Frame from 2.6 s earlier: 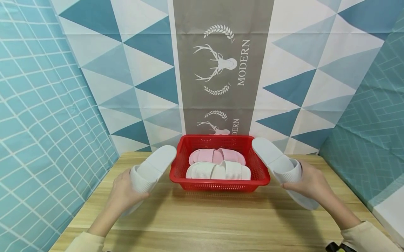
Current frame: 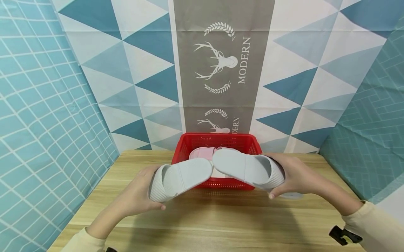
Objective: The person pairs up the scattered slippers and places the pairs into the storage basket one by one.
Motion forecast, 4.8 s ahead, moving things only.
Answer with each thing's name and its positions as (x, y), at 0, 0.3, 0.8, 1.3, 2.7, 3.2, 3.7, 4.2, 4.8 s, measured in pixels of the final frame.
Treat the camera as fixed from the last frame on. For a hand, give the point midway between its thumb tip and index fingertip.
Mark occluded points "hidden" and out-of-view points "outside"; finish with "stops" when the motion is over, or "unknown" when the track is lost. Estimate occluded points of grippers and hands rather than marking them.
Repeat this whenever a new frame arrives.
light gray slipper: (175, 179) (176, 180) (176, 181) (179, 185) (182, 194) stops
light gray slipper: (254, 170) (252, 170) (247, 172) (247, 175) (246, 185) (244, 185) (241, 186) (238, 186) (235, 188)
left hand: (159, 188) (160, 189) (161, 189) (164, 192) (168, 199) (168, 200) (169, 200) stops
right hand: (260, 177) (258, 177) (255, 178) (256, 181) (255, 188) (254, 189) (252, 189) (249, 188) (246, 190)

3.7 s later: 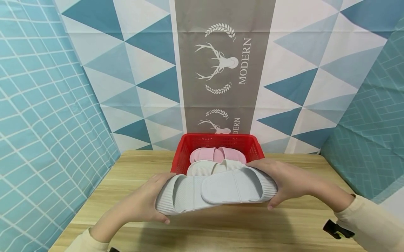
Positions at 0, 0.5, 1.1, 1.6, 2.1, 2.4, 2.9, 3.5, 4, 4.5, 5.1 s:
light gray slipper: (242, 185) (239, 186) (235, 187) (232, 188) (230, 188) (228, 187) (225, 188) (221, 189) (219, 190) (218, 191) (217, 193)
left hand: (170, 199) (170, 199) (172, 200) (174, 200) (175, 201) (175, 201) (175, 201) (176, 201) (178, 203) stops
right hand: (252, 188) (250, 188) (246, 189) (244, 191) (242, 190) (239, 189) (236, 191) (233, 191) (231, 192) (228, 193) (226, 195)

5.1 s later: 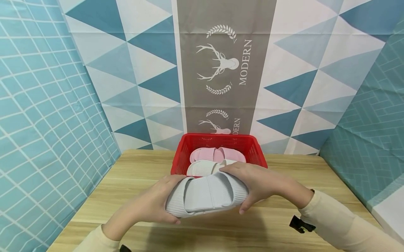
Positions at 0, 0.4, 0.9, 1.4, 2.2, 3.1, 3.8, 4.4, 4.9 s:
light gray slipper: (181, 197) (181, 197) (181, 198) (183, 198) (184, 199) (190, 200) (186, 196) (186, 197) (188, 204)
light gray slipper: (217, 192) (216, 192) (215, 193) (214, 193) (212, 195) (212, 196) (215, 188) (215, 189) (217, 200)
left hand: (180, 200) (181, 202) (181, 202) (184, 202) (185, 202) (190, 203) (183, 199) (184, 200) (186, 207)
right hand: (226, 194) (225, 194) (223, 194) (218, 196) (214, 197) (208, 200) (231, 174) (236, 178) (234, 189)

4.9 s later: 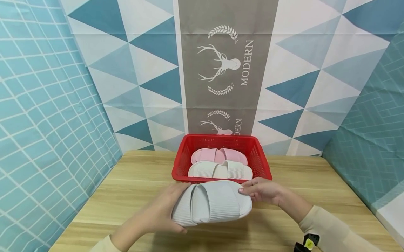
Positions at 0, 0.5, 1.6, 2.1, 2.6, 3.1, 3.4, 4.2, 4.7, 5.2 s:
light gray slipper: (189, 205) (191, 202) (195, 196) (197, 190) (199, 178) (197, 172) (196, 170) (205, 160) (208, 156) (209, 151)
light gray slipper: (218, 202) (222, 200) (227, 194) (229, 188) (230, 176) (227, 169) (227, 166) (234, 159) (237, 155) (236, 150)
left hand: (187, 208) (180, 196) (166, 198) (167, 191) (170, 178) (170, 172) (170, 169) (168, 165) (170, 163) (172, 165)
right hand: (235, 191) (236, 191) (246, 184) (246, 183) (247, 172) (244, 165) (245, 163) (253, 158) (255, 155) (255, 150)

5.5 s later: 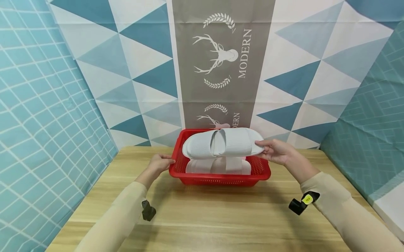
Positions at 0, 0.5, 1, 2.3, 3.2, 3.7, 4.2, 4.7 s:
light gray slipper: (234, 142) (233, 138) (230, 134) (230, 132) (226, 133) (224, 133) (222, 135) (220, 135)
right hand: (253, 141) (251, 136) (247, 132) (245, 130) (241, 130) (239, 131) (238, 131) (236, 130)

